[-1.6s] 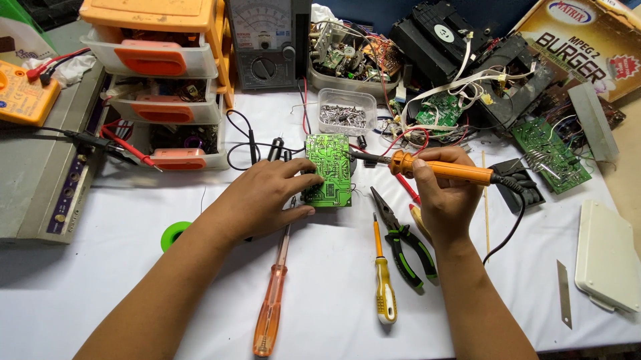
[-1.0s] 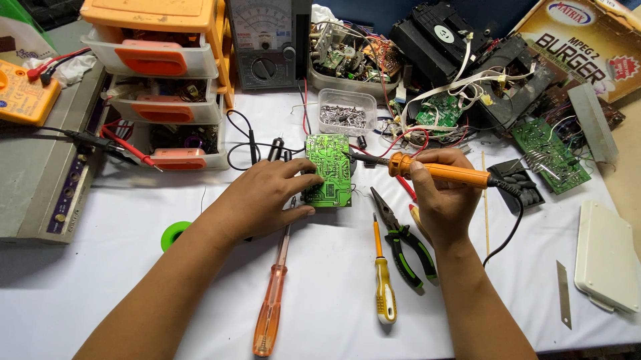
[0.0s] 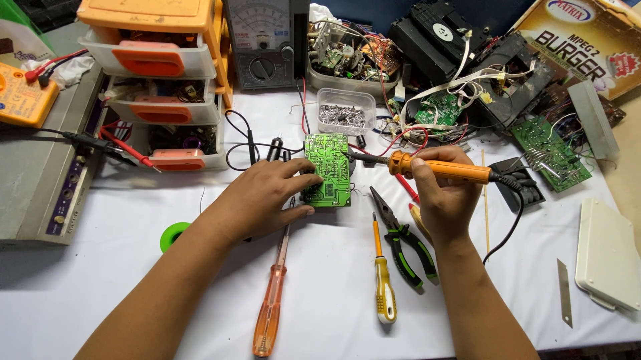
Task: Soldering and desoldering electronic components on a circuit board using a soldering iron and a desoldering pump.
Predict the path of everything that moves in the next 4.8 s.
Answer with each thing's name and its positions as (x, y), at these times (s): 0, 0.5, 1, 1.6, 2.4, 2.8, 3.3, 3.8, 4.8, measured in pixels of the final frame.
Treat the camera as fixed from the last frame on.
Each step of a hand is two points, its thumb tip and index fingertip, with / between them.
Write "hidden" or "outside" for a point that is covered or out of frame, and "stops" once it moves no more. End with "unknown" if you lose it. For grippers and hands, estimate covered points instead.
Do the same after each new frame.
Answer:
orange soldering iron: (426, 167) (427, 167) (426, 167) (425, 170) (413, 170) stops
right hand: (419, 158)/(423, 158) (419, 158)/(423, 157) (419, 158)/(423, 156) (415, 160)/(419, 159) (403, 163)/(408, 162) stops

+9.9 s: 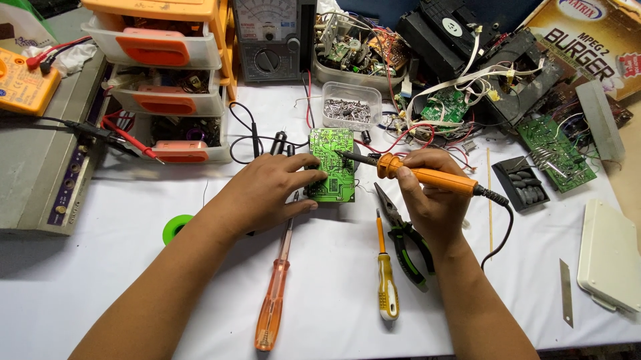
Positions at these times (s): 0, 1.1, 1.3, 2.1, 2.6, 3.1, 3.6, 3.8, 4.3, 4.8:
orange soldering iron: (414, 172) (414, 172) (413, 172) (416, 170) (427, 168) (430, 168) (428, 167) (428, 168) (429, 167) (421, 168)
black and yellow desoldering pump: (277, 145) (277, 145) (277, 145) (277, 145) (277, 145) (271, 168) (248, 167) (238, 141) (262, 85) (254, 85)
left hand: (315, 205)/(320, 178) (316, 204)/(321, 178) (316, 205)/(320, 178) (317, 204)/(320, 178) (313, 187)/(316, 159) (269, 213)/(268, 173) (232, 178)/(243, 142) (227, 142)/(237, 109) (272, 58)/(266, 49) (274, 87)/(251, 66)
right hand: (405, 166)/(412, 165) (408, 166)/(414, 164) (406, 167)/(412, 165) (410, 161)/(416, 161) (419, 159)/(426, 158) (426, 159)/(431, 157) (424, 159)/(430, 157) (424, 159)/(429, 158) (422, 162)/(425, 160) (413, 163)/(417, 159)

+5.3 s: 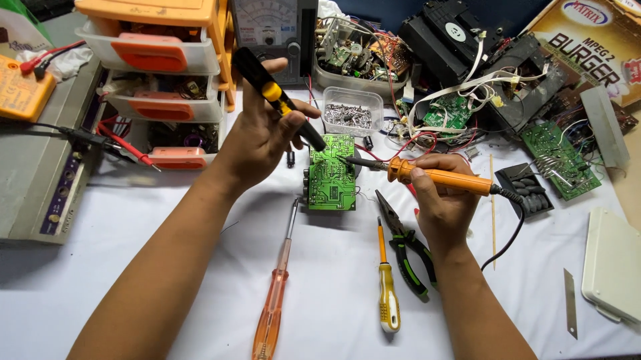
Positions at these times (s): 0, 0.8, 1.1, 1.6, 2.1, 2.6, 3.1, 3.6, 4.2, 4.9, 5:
orange soldering iron: (425, 175) (424, 174) (424, 173) (424, 172) (424, 174) (425, 173) (424, 174) (422, 175) (421, 177) (409, 188) (407, 192)
left hand: (299, 116)/(286, 69) (310, 124)/(299, 82) stops
right hand: (418, 170)/(420, 167) (418, 169)/(419, 166) (418, 168)/(419, 166) (419, 167)/(419, 165) (418, 169)/(419, 167) (419, 168)/(420, 166) (419, 168)/(421, 166) (418, 169)/(418, 168) (415, 170)/(416, 168) (399, 182)/(402, 180) (396, 186)/(399, 183)

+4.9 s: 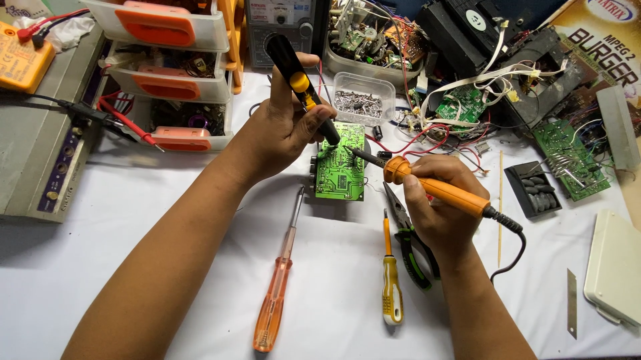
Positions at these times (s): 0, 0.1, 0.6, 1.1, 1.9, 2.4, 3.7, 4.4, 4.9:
orange soldering iron: (423, 182) (420, 185) (414, 187) (414, 189) (414, 191) (413, 191) (414, 190) stops
left hand: (326, 111)/(316, 67) (326, 112)/(316, 67) (328, 113)/(319, 68) (326, 111)/(316, 68) (325, 109)/(315, 67) (326, 110)/(316, 68) (323, 110)/(310, 79) (327, 115)/(314, 84) (320, 101)/(307, 78)
right hand: (412, 175)/(415, 173) (409, 178)/(413, 176) (401, 180)/(407, 178) (402, 181)/(407, 179) (401, 183)/(407, 182) (400, 184)/(406, 182) (402, 184)/(407, 182) (401, 183)/(406, 182) (407, 183)/(412, 180)

